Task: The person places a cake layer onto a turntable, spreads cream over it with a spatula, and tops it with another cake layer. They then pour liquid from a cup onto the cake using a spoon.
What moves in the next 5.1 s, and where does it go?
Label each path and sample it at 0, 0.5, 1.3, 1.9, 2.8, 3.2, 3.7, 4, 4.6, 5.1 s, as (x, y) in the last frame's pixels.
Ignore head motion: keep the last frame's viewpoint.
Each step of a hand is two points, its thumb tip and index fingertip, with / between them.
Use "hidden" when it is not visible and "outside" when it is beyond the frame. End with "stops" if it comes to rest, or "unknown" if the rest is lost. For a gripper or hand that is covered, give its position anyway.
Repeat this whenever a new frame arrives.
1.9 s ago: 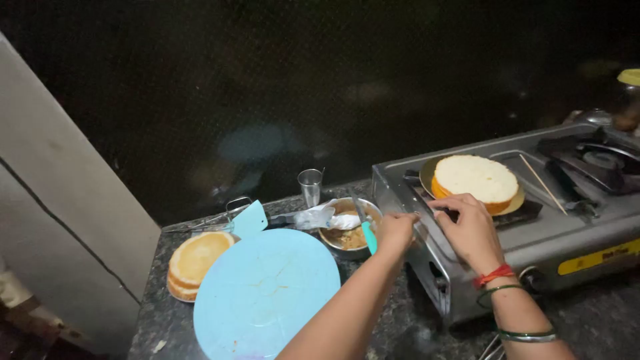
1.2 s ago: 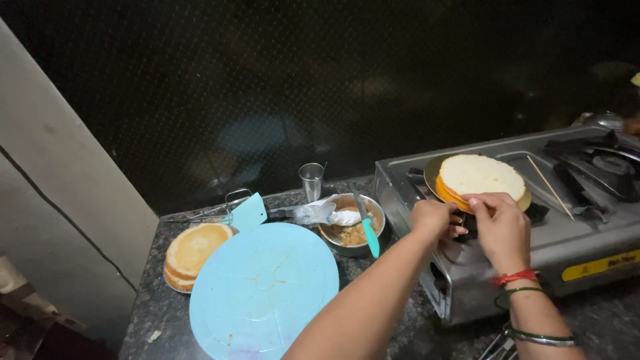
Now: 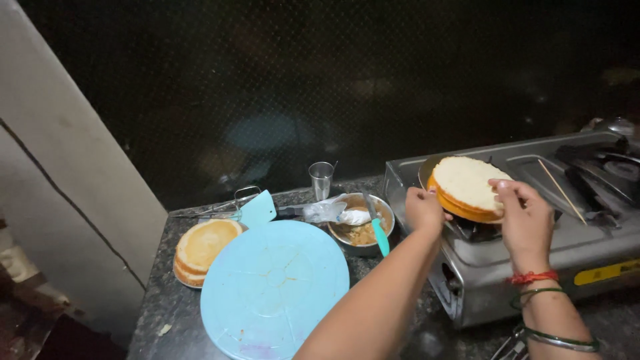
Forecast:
round cut sponge cake layer: (472, 186) (385, 236) (265, 291) (263, 302) (264, 307) (273, 295) (268, 281) (246, 252) (267, 212) (258, 227)
round gold cake board: (466, 189) (387, 236) (277, 285) (282, 293) stops
piping bag of white cream: (338, 213) (338, 213) (338, 213) (338, 213) (338, 213) (338, 213) (338, 213) (336, 224) (339, 216) (366, 169)
left hand: (432, 187)/(430, 196) (333, 231)/(332, 235) (215, 284)/(225, 299) (237, 283)/(219, 290) (232, 276)/(230, 281) (241, 271)/(244, 268) (233, 270)/(260, 248) (214, 250)/(234, 224) (231, 209)/(256, 186) (223, 225)/(249, 200)
right hand: (503, 185)/(494, 183) (433, 201)/(428, 196) (307, 245)/(302, 254) (291, 266)/(299, 257) (288, 263)/(284, 268) (293, 260)/(284, 264) (299, 241)/(294, 240) (326, 215)/(324, 209) (340, 231)/(333, 209) (364, 165)/(369, 167)

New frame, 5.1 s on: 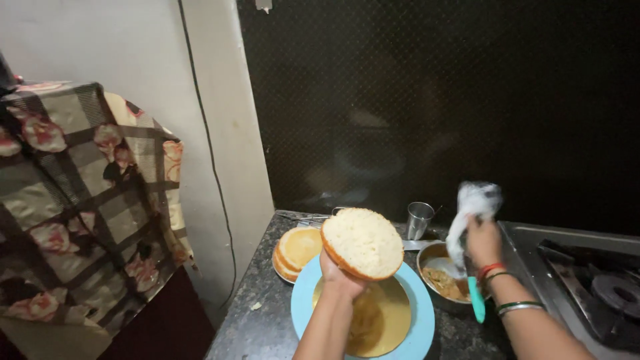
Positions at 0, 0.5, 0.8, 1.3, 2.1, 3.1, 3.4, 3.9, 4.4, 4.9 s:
round cut sponge cake layer: (362, 243) (317, 252) (297, 256) (287, 262) (287, 263) (291, 263) (297, 262) (307, 263) (324, 269) (339, 267)
piping bag of white cream: (468, 220) (460, 223) (423, 240) (373, 239) (369, 242) (359, 237) (380, 228) (459, 233) (457, 228) (436, 237)
left hand: (328, 232)/(354, 217) (282, 245)/(305, 227) (261, 246)/(287, 226) (256, 253)/(279, 235) (256, 251)/(280, 236) (265, 254)/(285, 239) (269, 252)/(292, 237) (279, 252)/(301, 238) (294, 257)/(315, 241) (310, 253)/(334, 240)
right hand: (469, 215)/(475, 218) (467, 204)/(445, 200) (436, 218)/(405, 228) (372, 226)/(359, 254) (370, 229)/(364, 262) (351, 230)/(354, 263) (378, 216)/(373, 249) (437, 239)/(439, 247) (434, 233)/(450, 234) (397, 246)/(386, 254)

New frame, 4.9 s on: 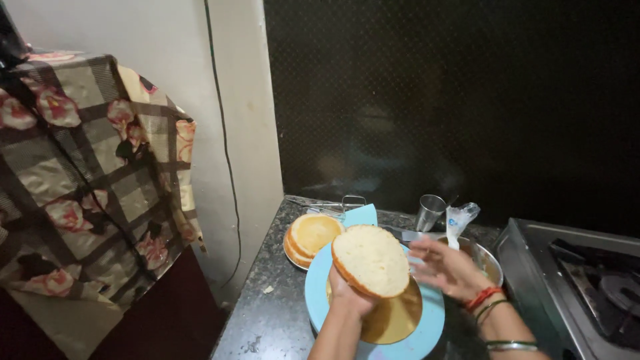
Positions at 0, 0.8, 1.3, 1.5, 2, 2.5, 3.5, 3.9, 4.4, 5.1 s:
round cut sponge cake layer: (370, 261) (340, 201) (332, 179) (338, 194) (341, 219) (336, 233) (335, 245) (335, 248) (333, 249) (329, 252)
metal icing spatula with black handle: (403, 235) (403, 235) (403, 235) (403, 235) (403, 235) (406, 234) (411, 237) (413, 237) (435, 219) (470, 183)
left hand: (340, 246)/(365, 234) (306, 194)/(331, 173) (293, 172)/(322, 152) (303, 187)/(326, 168) (312, 209)/(334, 196) (310, 225)/(330, 213) (311, 239)/(330, 227) (310, 241)/(329, 229) (309, 242)/(329, 229) (302, 245)/(321, 229)
right hand: (426, 242)/(413, 249) (427, 164)/(413, 170) (419, 145)/(414, 141) (405, 186)/(402, 184) (399, 233)/(396, 224) (407, 234)/(403, 225) (413, 231)/(412, 233) (414, 227)/(416, 230) (424, 219)/(424, 221) (461, 192)/(453, 187)

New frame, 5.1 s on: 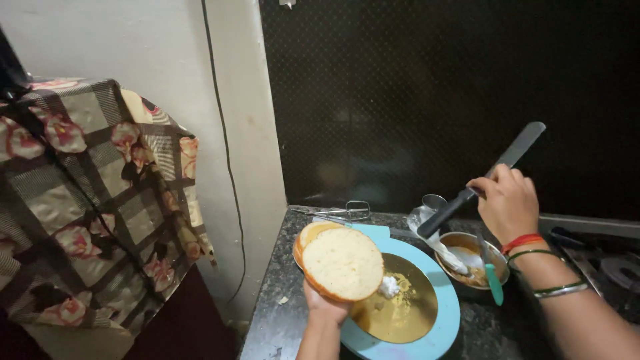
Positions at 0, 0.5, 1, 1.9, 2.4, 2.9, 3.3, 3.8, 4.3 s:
round cut sponge cake layer: (343, 264) (340, 269) (342, 270) (339, 281) (338, 281) stops
metal icing spatula with black handle: (483, 182) (476, 223) (460, 255) (443, 301) (439, 305) (440, 299) (440, 306) (436, 304) (443, 300)
left hand: (314, 259)/(332, 240) (310, 261)/(330, 243) (312, 260)/(333, 242) (312, 271)/(333, 255) (311, 272)/(331, 256) stops
right hand: (480, 192)/(470, 188) (460, 220)/(472, 216) (475, 240)/(448, 223) (466, 319)/(441, 300) (465, 327)/(439, 307) (463, 319)/(440, 299) (467, 325)/(443, 309) (460, 321)/(438, 304) (468, 318)/(446, 299)

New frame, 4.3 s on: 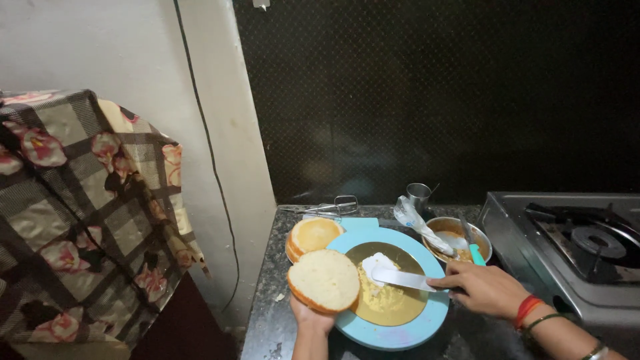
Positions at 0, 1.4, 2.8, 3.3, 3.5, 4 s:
right hand: (450, 297)/(429, 282) (444, 289)/(422, 280) (441, 303)/(419, 292) (455, 287)/(430, 274) (456, 288)/(423, 282) (445, 298)/(428, 289)

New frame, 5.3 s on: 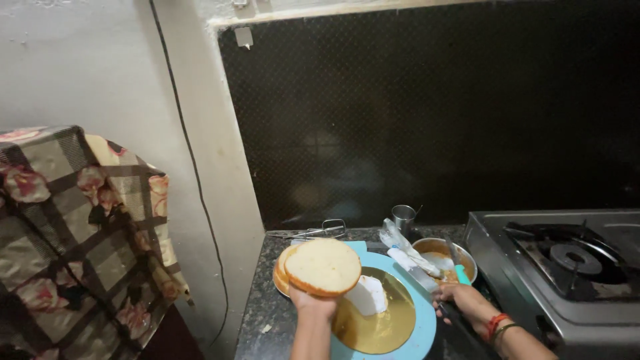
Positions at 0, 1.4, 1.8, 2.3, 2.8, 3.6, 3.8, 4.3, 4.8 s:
round cut sponge cake layer: (323, 267) (363, 279) (367, 298) (366, 295) (373, 291) (374, 287) (371, 288) (369, 283) (369, 283)
metal icing spatula with black handle: (434, 290) (439, 275) stops
light blue cake turntable: (370, 313) (370, 313) (370, 313) (370, 313) (370, 313) (370, 313) (370, 313) (369, 299) (369, 297)
left hand: (293, 263)/(309, 244) (332, 265)/(351, 254) (315, 265)/(331, 261) (313, 267)/(330, 258) (373, 305)/(351, 258) (384, 301)/(352, 251) (345, 267)/(335, 249) (310, 276)/(314, 274) (308, 255)/(318, 254)
right hand: (441, 295)/(432, 295) (388, 273)/(382, 276) (387, 280)/(385, 282) (388, 269)/(382, 263) (400, 263)/(390, 256) (394, 271)/(385, 259) (394, 267)/(385, 258) (412, 253)/(404, 248) (410, 250)/(400, 251)

